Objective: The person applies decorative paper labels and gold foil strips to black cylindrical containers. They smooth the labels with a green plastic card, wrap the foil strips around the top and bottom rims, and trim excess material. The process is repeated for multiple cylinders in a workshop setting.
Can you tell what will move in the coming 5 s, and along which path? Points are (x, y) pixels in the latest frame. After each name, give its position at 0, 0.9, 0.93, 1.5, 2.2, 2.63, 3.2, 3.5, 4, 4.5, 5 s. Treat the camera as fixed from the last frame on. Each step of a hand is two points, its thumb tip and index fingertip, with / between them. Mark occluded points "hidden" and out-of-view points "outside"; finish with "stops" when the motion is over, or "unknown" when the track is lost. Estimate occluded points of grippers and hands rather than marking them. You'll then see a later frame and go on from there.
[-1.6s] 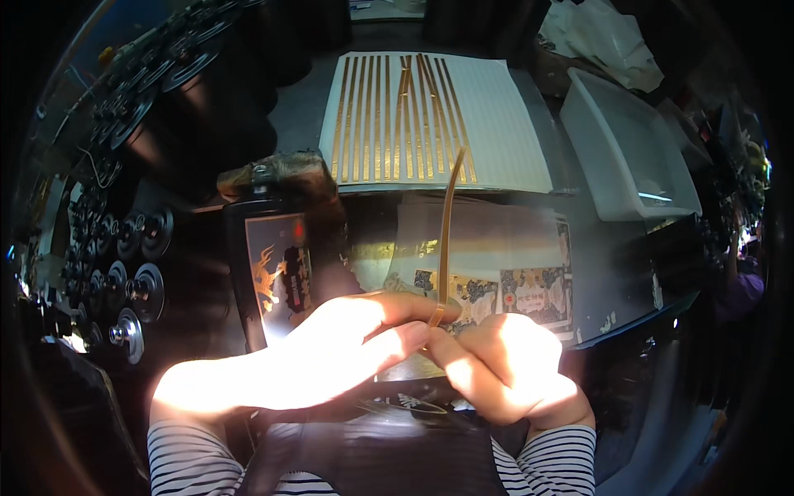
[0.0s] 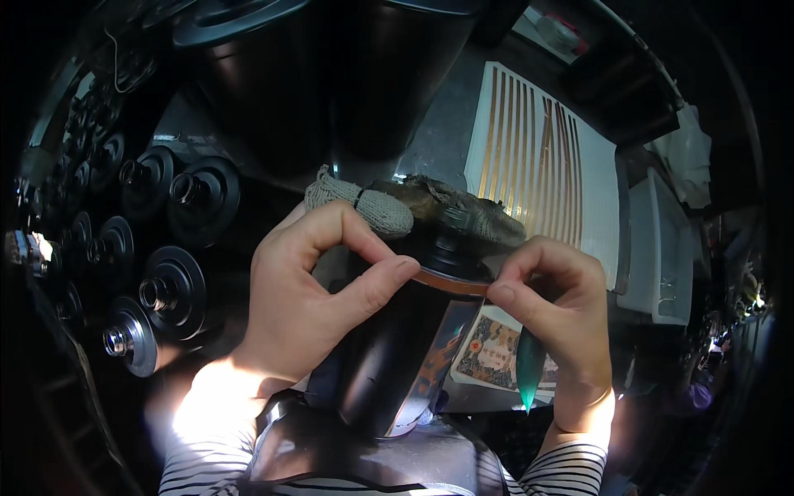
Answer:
gold foil strip: (449, 284) (453, 287) (453, 286) (448, 280) (423, 269) (457, 280) (457, 274) (465, 278) (452, 271) (438, 267) (446, 273)
green plastic card: (530, 366) (524, 368) (523, 368) (526, 366) (527, 361) (531, 364) (535, 365) (541, 361) (540, 366) (550, 360) (540, 365)
left hand: (409, 271)/(379, 268) (431, 268)/(426, 208) (429, 268)/(426, 211) (418, 247)/(422, 223) (441, 354)/(479, 300) (424, 351)/(427, 269) (454, 382)/(420, 257) (418, 361)/(438, 277) (439, 374)/(402, 250) (442, 359)/(491, 303) (430, 365)/(384, 244)
right hand: (489, 291)/(499, 289) (489, 291)/(511, 292) (490, 291)/(511, 293) (487, 287)/(511, 291) (486, 289)/(505, 290) (501, 274)/(502, 286) (509, 281)/(504, 286) (513, 284)/(508, 289) (515, 287)/(515, 290) (536, 281)/(524, 289) (516, 289)/(519, 290)

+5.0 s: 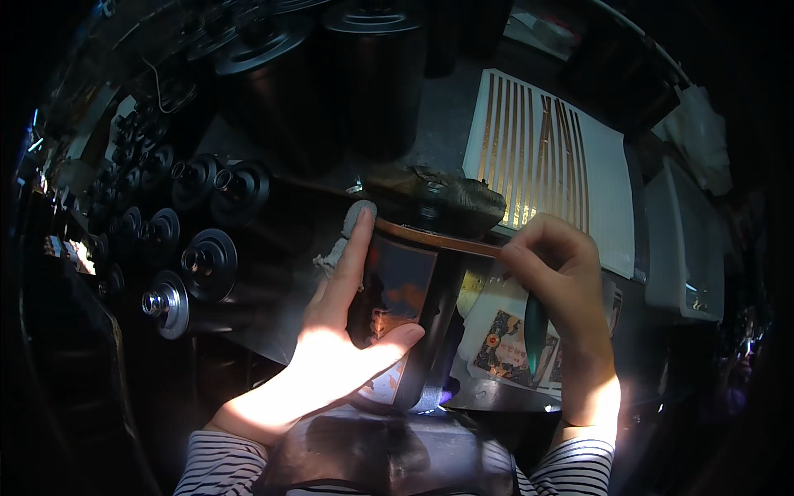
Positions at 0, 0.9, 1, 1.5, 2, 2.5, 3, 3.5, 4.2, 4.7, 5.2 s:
gold foil strip: (432, 239) (457, 243) (470, 247) (432, 233) (438, 234) (432, 233) (444, 230) (429, 237) stops
green plastic card: (535, 332) (546, 324) (546, 323) (521, 329) (540, 328) (505, 334) (505, 346) (455, 403) hidden hidden hidden
left hand: (423, 328)/(376, 215) (410, 319)/(420, 233) (414, 310)/(462, 251) (416, 319)/(373, 212) (433, 306)/(488, 267) (413, 316)/(389, 218) (452, 317)/(483, 251) (418, 296)/(472, 253) (388, 247)/(396, 223) (414, 225)/(425, 208) (417, 225)/(426, 220)
right hand: (500, 253)/(508, 258) (516, 253)/(524, 258) (520, 252)/(527, 260) (497, 251)/(501, 253) (522, 244)/(510, 254) (473, 246)/(476, 251) (491, 266)/(480, 252) (458, 340)/(468, 285) (428, 333)/(449, 242) (417, 328)/(457, 228) (416, 327)/(464, 234)

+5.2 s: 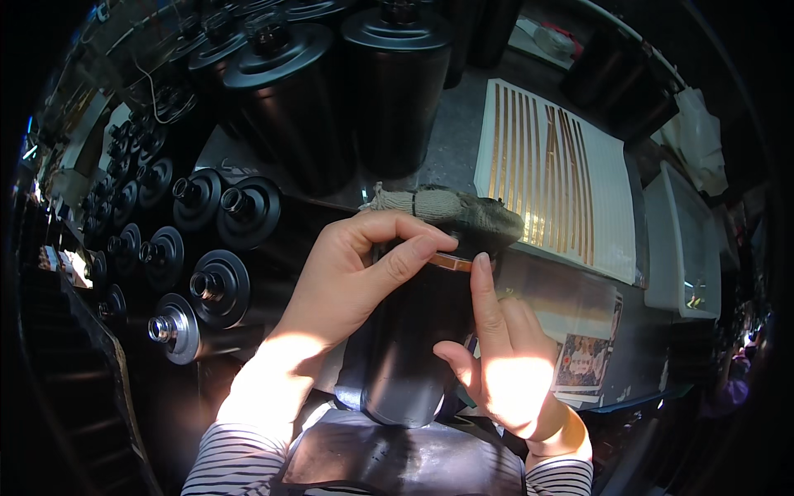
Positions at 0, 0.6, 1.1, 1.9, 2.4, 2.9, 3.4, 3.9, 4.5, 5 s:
black cylindrical bottle with decorative label: (418, 337) (420, 334) (418, 332) (418, 326) (416, 337) (417, 330) (425, 333) (413, 320) (426, 336) (421, 333)
gold foil strip: (448, 262) (454, 255) (457, 250) (444, 246) (449, 249) (445, 247) (467, 256) (438, 247) (457, 253) (452, 230)
gold foil strip: (589, 186) (589, 186) (589, 186) (589, 186) (589, 186) (589, 186) (589, 186) (589, 186) (601, 199) (571, 391)
green plastic card: hidden (475, 409) (476, 420) (514, 419) (541, 309) (408, 308) (528, 281) (389, 339) (594, 315) (550, 385)
left hand: (440, 250)/(446, 243) (451, 250)/(441, 247) (447, 249)/(444, 241) (439, 322)/(386, 234) (456, 320)/(512, 287) (416, 317)/(391, 232) (463, 332)/(502, 298) (411, 321)/(387, 237) (478, 368)/(533, 342) (509, 442)/(514, 422)
right hand: (435, 348)/(485, 257) (441, 354)/(496, 255) (435, 371)/(501, 268) (515, 350)/(504, 285) (554, 298)/(549, 271) (443, 329)/(426, 301) (520, 278)/(518, 269) (427, 346)/(417, 312) (593, 278)/(600, 264) (521, 470)/(537, 446)

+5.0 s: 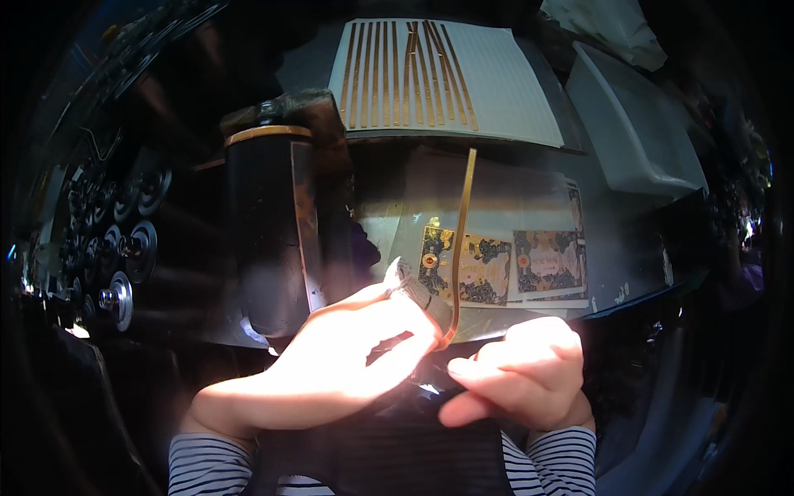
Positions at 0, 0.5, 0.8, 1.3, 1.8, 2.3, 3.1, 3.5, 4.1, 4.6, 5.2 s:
black cylindrical bottle with decorative label: (275, 229) (275, 229) (275, 229) (275, 229) (285, 232) (283, 229) (288, 219) (285, 228) (295, 222) stops
gold foil strip: (268, 130) (268, 130) (268, 130) (268, 130) (266, 113) (244, 124) (265, 115) (267, 114) (270, 113) (272, 112) (262, 118)
gold foil strip: (460, 248) (275, 345) (269, 329) (254, 328) (266, 330) (243, 329) (290, 323) (276, 324) (279, 324) (264, 327) (264, 328)
green plastic card: (471, 272) (368, 397) (375, 389) (366, 384) (373, 383) (363, 380) (383, 370) (386, 372) (376, 376) (396, 374) (384, 377)
left hand: (421, 349)/(426, 323) (275, 352)/(267, 347) (282, 334)/(266, 333) (271, 325)/(257, 306) (282, 321)/(256, 251) (306, 361)/(285, 336) (320, 314)/(292, 275) (310, 348)/(274, 321) (295, 332)/(258, 278) (344, 342)/(324, 313) (331, 359)/(331, 343)
right hand: (443, 387)/(452, 346) (339, 350)/(339, 345) (346, 330)/(351, 326) (337, 325)/(348, 324) (343, 324)/(357, 317) (339, 324)/(348, 316) (341, 310)/(347, 310) (343, 323)/(347, 317) (336, 324)/(343, 316) (361, 301)/(354, 302) (348, 315)/(346, 317)

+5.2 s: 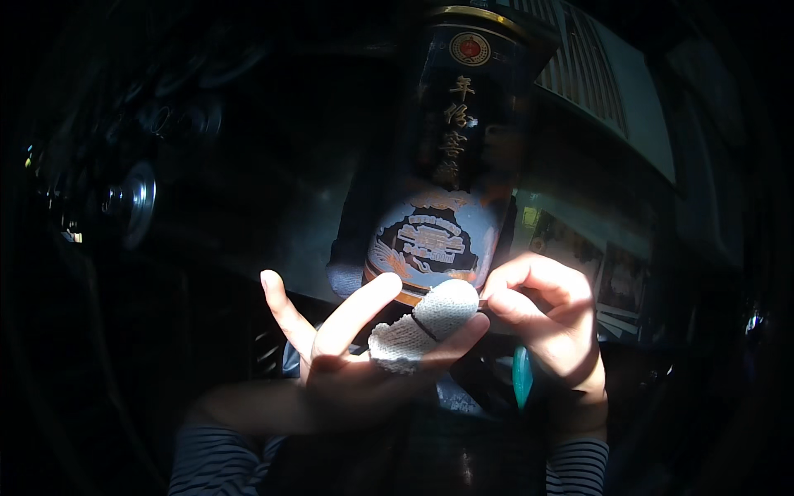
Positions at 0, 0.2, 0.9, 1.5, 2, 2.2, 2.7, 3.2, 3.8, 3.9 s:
black cylindrical bottle with decorative label: (453, 155) (451, 145) (452, 151) (458, 154) (460, 152) (461, 154) (469, 150) (477, 152) (463, 146) (464, 145)
gold foil strip: (409, 299) (473, 295) (378, 281) (386, 289) (430, 300) (432, 309) (457, 299) (433, 305) stops
green plastic card: (522, 376) (526, 370) (528, 361) (524, 370) (518, 363) (520, 377) (539, 369) (552, 372) (530, 387) (522, 390)
left hand: (428, 338)/(459, 325) (458, 301)/(468, 245) (465, 334)/(484, 292) (421, 324)/(424, 310) (438, 307)/(378, 192) (412, 324)/(386, 259) (477, 306)/(449, 204) (478, 342)/(488, 309) (441, 323)/(477, 303) (442, 326)/(479, 303)
right hand: (493, 294)/(483, 295) (493, 289)/(485, 286) (502, 286)/(488, 285) (488, 299)/(487, 299) (478, 299)/(493, 296) (480, 303)/(491, 299) (502, 294)/(501, 287) (526, 293)/(508, 295) (499, 321)/(503, 310) (503, 324)/(506, 314)

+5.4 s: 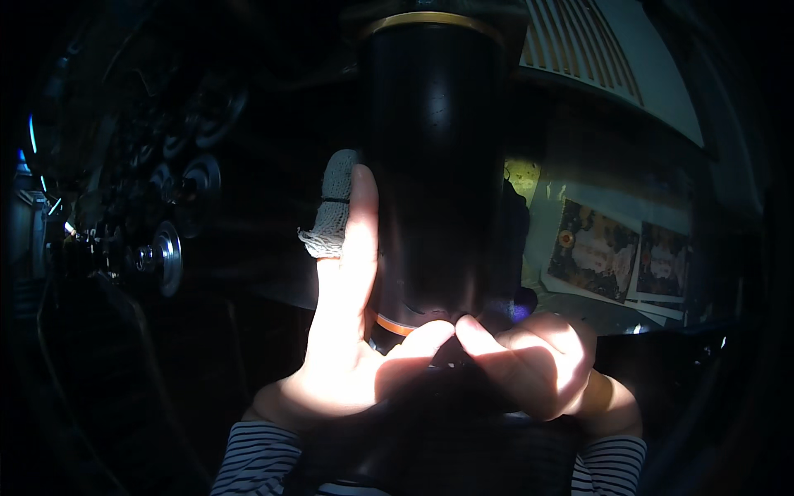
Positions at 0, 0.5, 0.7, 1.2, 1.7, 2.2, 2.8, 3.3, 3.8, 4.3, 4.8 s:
black cylindrical bottle with decorative label: (434, 171) (427, 166) (416, 166) (426, 167) (418, 174) (424, 179) (432, 173) (432, 180) (410, 192) (393, 200) outside
gold foil strip: (432, 17) (418, 15) (408, 15) (416, 12) (390, 17) hidden hidden (421, 14) (402, 51) (436, 146) hidden
gold foil strip: (397, 327) (428, 309) (408, 311) (400, 319) (414, 320) (421, 331) (425, 328) (385, 334) (391, 331) (380, 302) (489, 438)
green plastic card: hidden (547, 304) (481, 338) (467, 343) (497, 332) (510, 331) (529, 320) (498, 381) (547, 113) (482, 77) outside
left hand: (442, 329)/(359, 170) (416, 313)/(382, 184) (395, 284)/(375, 196) (429, 295)/(358, 174) (436, 314)/(333, 168) (468, 300)/(350, 162) (421, 269)/(364, 166) (433, 334)/(458, 324) (314, 306)/(313, 271) (258, 215)/(261, 151) (210, 398)/(159, 320)
right hand: (477, 344)/(470, 327) (543, 297)/(555, 262) (472, 338)/(492, 303) (471, 357)/(486, 314) (486, 330)/(497, 295) (502, 327)/(511, 295) (528, 311)/(537, 288) (513, 386)/(514, 375) (471, 11)/(465, 10) (518, 365)/(540, 327) outside

